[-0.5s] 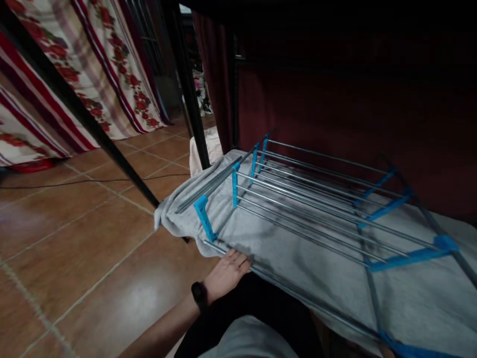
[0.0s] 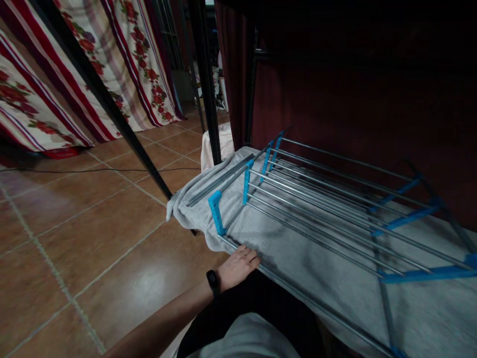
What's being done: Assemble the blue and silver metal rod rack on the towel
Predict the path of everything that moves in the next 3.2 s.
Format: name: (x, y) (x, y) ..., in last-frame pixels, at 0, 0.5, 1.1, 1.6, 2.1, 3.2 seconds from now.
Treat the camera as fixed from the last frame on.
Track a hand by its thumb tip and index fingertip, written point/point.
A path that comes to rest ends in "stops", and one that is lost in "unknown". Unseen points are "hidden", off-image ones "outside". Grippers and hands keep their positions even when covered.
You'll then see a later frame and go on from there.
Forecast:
blue and silver metal rod rack: (324, 214) (324, 214) (316, 211) stops
left hand: (256, 265)/(258, 263) (257, 267)/(259, 265) (222, 234)/(222, 228) (226, 234)/(226, 233) (225, 240)/(227, 236) (227, 240)/(228, 236)

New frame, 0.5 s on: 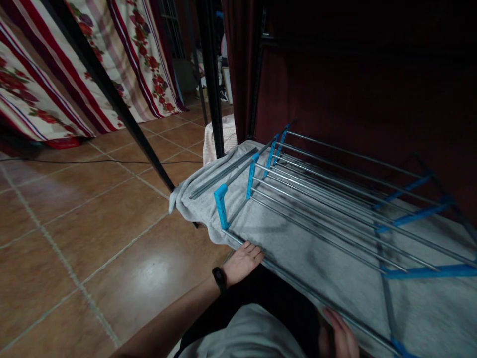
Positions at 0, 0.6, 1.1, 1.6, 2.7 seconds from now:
left hand: (260, 260)/(262, 258) (226, 228)/(225, 222) (229, 228)/(229, 226) (228, 233)/(230, 230) (231, 233)/(231, 229)
right hand: (314, 314)/(315, 300) (300, 289)/(287, 273) (302, 290)/(287, 271) (302, 291)/(288, 271) (297, 285)/(288, 269)

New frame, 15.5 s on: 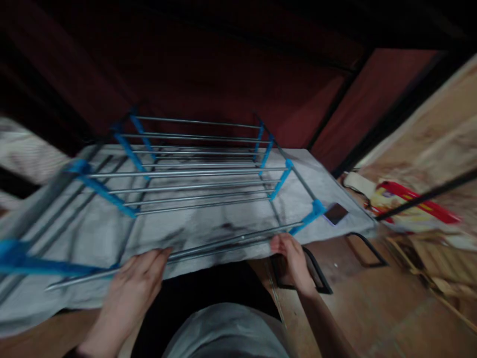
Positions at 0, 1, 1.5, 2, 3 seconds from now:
silver metal rod: (198, 252) (221, 244) (208, 249) (210, 247) (210, 245)
right hand: (284, 235)/(276, 241) (247, 244)/(229, 236) (171, 272)/(156, 257) (73, 281)/(72, 278) (76, 276)/(82, 275)

